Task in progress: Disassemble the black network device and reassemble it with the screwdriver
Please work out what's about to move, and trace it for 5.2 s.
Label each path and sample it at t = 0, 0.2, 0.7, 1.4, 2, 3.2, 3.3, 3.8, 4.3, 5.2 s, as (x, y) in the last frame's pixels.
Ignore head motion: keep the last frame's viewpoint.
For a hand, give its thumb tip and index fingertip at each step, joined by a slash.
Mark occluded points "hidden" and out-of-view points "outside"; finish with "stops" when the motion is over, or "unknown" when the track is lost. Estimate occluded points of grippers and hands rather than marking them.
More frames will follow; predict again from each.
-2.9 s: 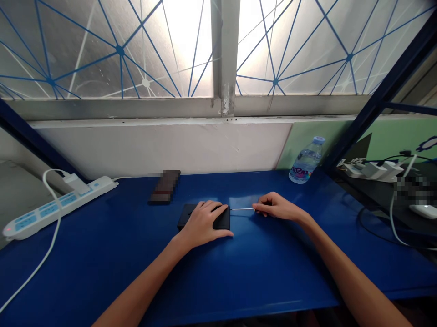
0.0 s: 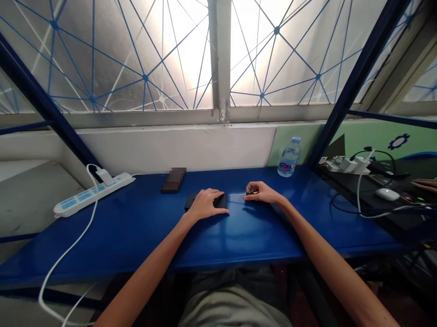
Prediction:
screwdriver with black and yellow handle: (244, 193) (245, 195) (245, 195) (245, 199) (246, 194) (264, 187) (264, 187) (253, 189) (245, 195) (244, 195)
left hand: (230, 212)/(225, 194) (230, 213)/(225, 195) (232, 211)/(227, 196) (233, 215)/(227, 199) (231, 210)/(228, 194) (232, 211)/(227, 195) (232, 211)/(227, 195) (231, 204)/(226, 198) (230, 205)/(228, 202) (227, 200)/(226, 203)
right hand: (243, 199)/(248, 195) (244, 198)/(249, 197) (243, 198)/(250, 197) (243, 196)/(252, 205) (244, 199)/(248, 194) (265, 181)/(270, 190) (265, 182)/(271, 190) (251, 183)/(258, 193) (242, 188)/(248, 198) (242, 188)/(249, 198)

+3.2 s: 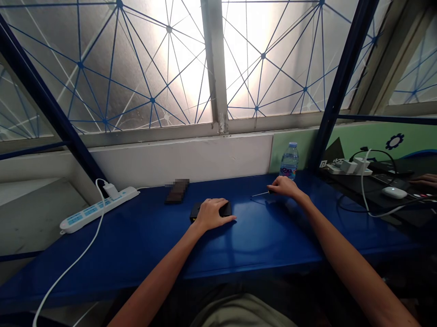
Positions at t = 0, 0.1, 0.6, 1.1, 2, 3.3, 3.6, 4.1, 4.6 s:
screwdriver with black and yellow handle: (268, 193) (268, 193) (256, 195) (249, 201) stops
left hand: (237, 218)/(230, 202) (237, 218)/(230, 202) (236, 211)/(230, 205) (234, 212)/(232, 209) (231, 207)/(231, 210) (236, 216)/(231, 202) (235, 218)/(231, 200) (231, 208)/(226, 193) (232, 209)/(226, 193)
right hand: (268, 187)/(274, 195) (268, 187)/(275, 196) (254, 189)/(262, 199) (245, 194)/(252, 204) stops

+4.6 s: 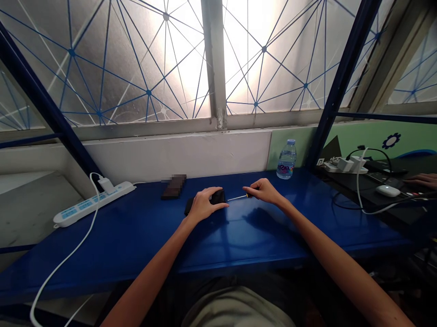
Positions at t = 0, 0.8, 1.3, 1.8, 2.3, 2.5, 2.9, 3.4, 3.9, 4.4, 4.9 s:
left hand: (228, 205)/(223, 189) (228, 210)/(223, 195) stops
right hand: (242, 188)/(249, 198) (246, 209)/(248, 200) (243, 202)/(249, 209) (244, 204)/(252, 209) (245, 211)/(250, 205) (243, 205)/(251, 211) (245, 212)/(248, 204) (242, 202)/(251, 211) (244, 206)/(251, 209) (246, 212)/(250, 204) (245, 211)/(248, 206)

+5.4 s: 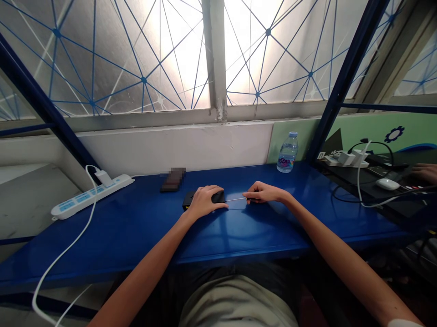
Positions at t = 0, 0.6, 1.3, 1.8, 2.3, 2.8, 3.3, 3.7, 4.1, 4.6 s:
left hand: (229, 206)/(225, 191) (229, 206)/(225, 185) (229, 209)/(225, 179) (229, 209)/(226, 180) (230, 209)/(226, 180) (230, 211)/(227, 183) (230, 211)/(227, 184) (230, 211)/(227, 184) (231, 210)/(228, 187) (231, 209)/(228, 188)
right hand: (242, 196)/(250, 205) (243, 197)/(249, 204) (242, 192)/(249, 199) (241, 191)/(249, 199) (243, 197)/(252, 195) (245, 195)/(251, 194) (245, 199)/(252, 197) (244, 192)/(251, 196) (245, 199)/(252, 195) (243, 192)/(246, 193)

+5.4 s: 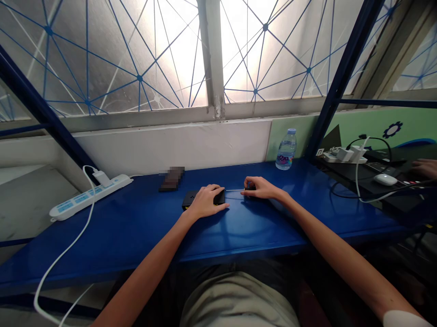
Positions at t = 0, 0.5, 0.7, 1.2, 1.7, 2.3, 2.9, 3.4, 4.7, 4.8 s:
screwdriver with black and yellow handle: (242, 190) (242, 190) (243, 190) (243, 189) (243, 190) (242, 189) (243, 190) (242, 189) (247, 184) (249, 182)

